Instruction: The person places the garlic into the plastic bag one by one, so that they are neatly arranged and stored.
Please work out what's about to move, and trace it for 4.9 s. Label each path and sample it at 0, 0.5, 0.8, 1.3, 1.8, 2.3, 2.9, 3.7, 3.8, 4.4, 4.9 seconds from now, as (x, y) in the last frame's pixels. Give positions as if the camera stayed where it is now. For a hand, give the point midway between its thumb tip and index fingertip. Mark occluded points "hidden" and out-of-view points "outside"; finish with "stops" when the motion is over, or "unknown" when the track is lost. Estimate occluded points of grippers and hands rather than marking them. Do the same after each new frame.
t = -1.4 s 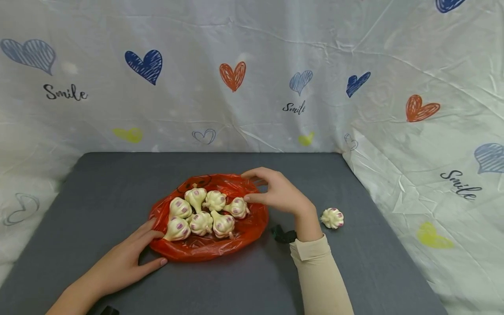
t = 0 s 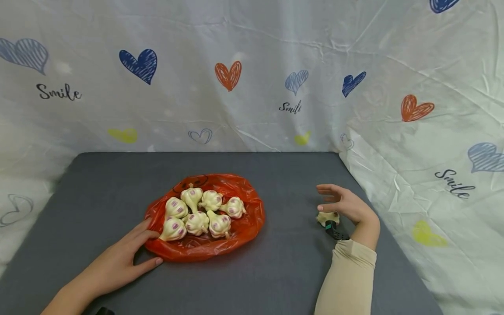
white garlic bulb with purple streaks: (328, 218) (328, 217) (326, 215) (323, 213) (320, 210) (315, 203) (307, 194) (288, 189) (285, 188) (273, 190) (259, 193)
right hand: (315, 197) (318, 210) (316, 210) (315, 208) (311, 204) (308, 198) (300, 189) (283, 183) (280, 184) (266, 186) (251, 190)

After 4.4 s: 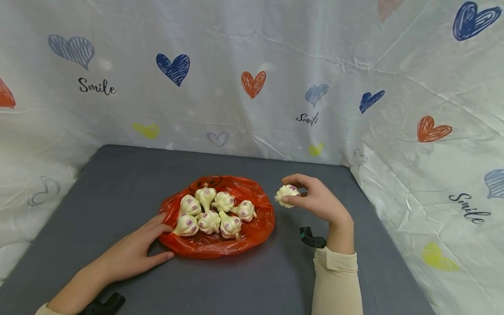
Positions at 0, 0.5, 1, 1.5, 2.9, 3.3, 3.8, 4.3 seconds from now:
white garlic bulb with purple streaks: (287, 196) (274, 198) (261, 201) (251, 208) (249, 219) (249, 221) (252, 221) (254, 222)
right hand: (280, 192) (265, 195) (250, 201) (240, 208) (240, 217) (239, 220) (239, 219) (242, 207)

